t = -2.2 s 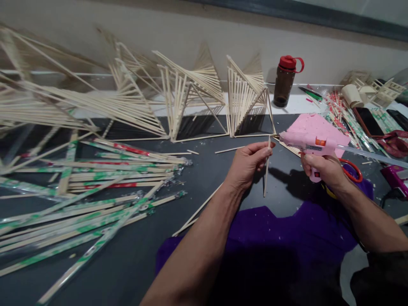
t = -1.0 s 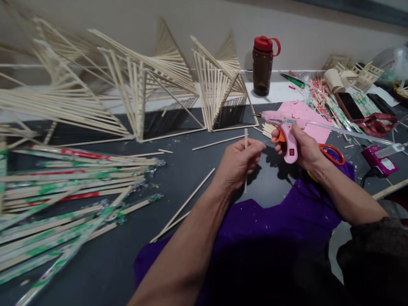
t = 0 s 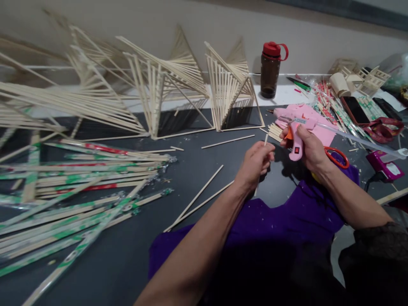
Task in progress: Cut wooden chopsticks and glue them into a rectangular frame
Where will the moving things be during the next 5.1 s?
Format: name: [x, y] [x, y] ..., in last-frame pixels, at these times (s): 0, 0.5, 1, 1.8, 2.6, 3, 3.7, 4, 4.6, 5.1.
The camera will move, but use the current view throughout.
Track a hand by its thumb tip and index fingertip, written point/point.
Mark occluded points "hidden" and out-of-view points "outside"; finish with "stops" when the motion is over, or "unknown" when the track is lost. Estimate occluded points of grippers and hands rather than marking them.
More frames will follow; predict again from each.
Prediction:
pink hot glue gun: [294, 122] [290, 130] [289, 132] [289, 131] [293, 132] stops
short wooden chopstick piece: [261, 164] [257, 156] [259, 163] [258, 155] stops
left hand: [278, 148]/[276, 152] [263, 136]/[267, 140] [266, 143]/[265, 141] [261, 139]/[261, 139] stops
right hand: [295, 125]/[283, 137] [290, 134]/[281, 144] [287, 137]/[281, 147] [288, 136]/[280, 146] [288, 138]/[285, 150] [289, 138]/[287, 151] [287, 135]/[285, 151] [288, 135]/[286, 149] [287, 137]/[286, 149] [289, 135]/[289, 149]

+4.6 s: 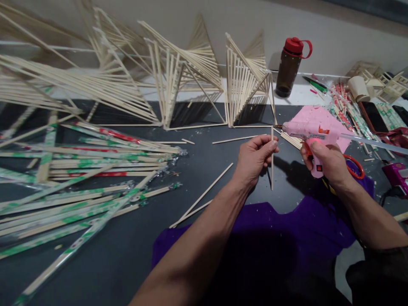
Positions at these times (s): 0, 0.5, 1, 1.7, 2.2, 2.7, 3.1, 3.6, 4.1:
pink hot glue gun: [314, 135] [317, 135] [315, 136] [315, 136] [315, 134] [319, 133] stops

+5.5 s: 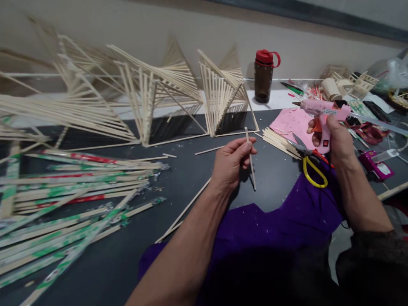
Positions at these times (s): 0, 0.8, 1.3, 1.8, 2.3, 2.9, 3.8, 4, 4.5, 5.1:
pink hot glue gun: [324, 114] [331, 138] [320, 141] [323, 142] stops
short wooden chopstick piece: [251, 159] [257, 162] [258, 162] [263, 162] [272, 169] [262, 165] stops
left hand: [255, 143]/[256, 141] [262, 148]/[261, 145] [263, 148]/[261, 146] [267, 148]/[264, 147] [275, 153]/[275, 150] [227, 147]/[232, 146] [237, 145]/[239, 147] [236, 145]/[238, 149] stops
right hand: [327, 115]/[312, 123] [329, 145]/[325, 133] [332, 147]/[320, 135] [301, 156]/[295, 153] [271, 163]/[273, 172] [258, 158]/[259, 160] [259, 156]/[257, 158] [259, 156]/[255, 157] stops

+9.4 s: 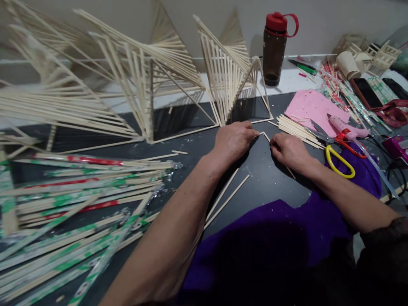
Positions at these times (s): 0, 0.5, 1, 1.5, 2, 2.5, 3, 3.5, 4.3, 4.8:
short wooden chopstick piece: [279, 156] [279, 156] [280, 156] [282, 156] [280, 154] [279, 152] [283, 149] [287, 153] [284, 149] [290, 142]
left hand: [253, 136]/[259, 138] [254, 136]/[256, 138] [253, 135]/[255, 138] [255, 135]/[255, 136] [262, 131]/[262, 129] [262, 131]/[259, 132] [242, 113]/[243, 125] [254, 132]/[255, 129] [256, 136]/[258, 137] [295, 133]/[288, 136]
right hand: [274, 145]/[271, 146] [273, 146]/[271, 147] [273, 145]/[271, 146] [276, 144]/[273, 145] [273, 145]/[268, 145] [268, 146]/[267, 148] [276, 142]/[275, 145] [279, 145]/[276, 141] [276, 141]/[274, 140] [281, 136]/[276, 135]

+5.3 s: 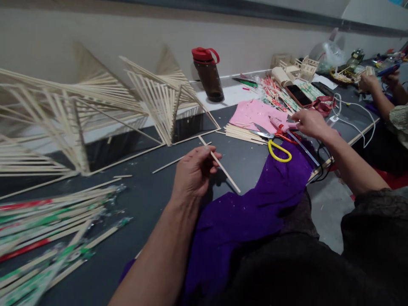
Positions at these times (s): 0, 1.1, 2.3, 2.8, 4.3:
pink hot glue gun: [282, 126] [210, 96] [224, 124] [226, 128] [227, 129]
short wooden chopstick piece: [220, 165] [219, 170] [207, 164] [205, 167] [206, 169]
left hand: [213, 148]/[213, 151] [210, 152]/[214, 153] [202, 149]/[206, 149] stops
right hand: [297, 125]/[291, 122] [223, 106]/[220, 119] [225, 141]/[230, 146] [226, 136]/[237, 148] [228, 138]/[245, 152]

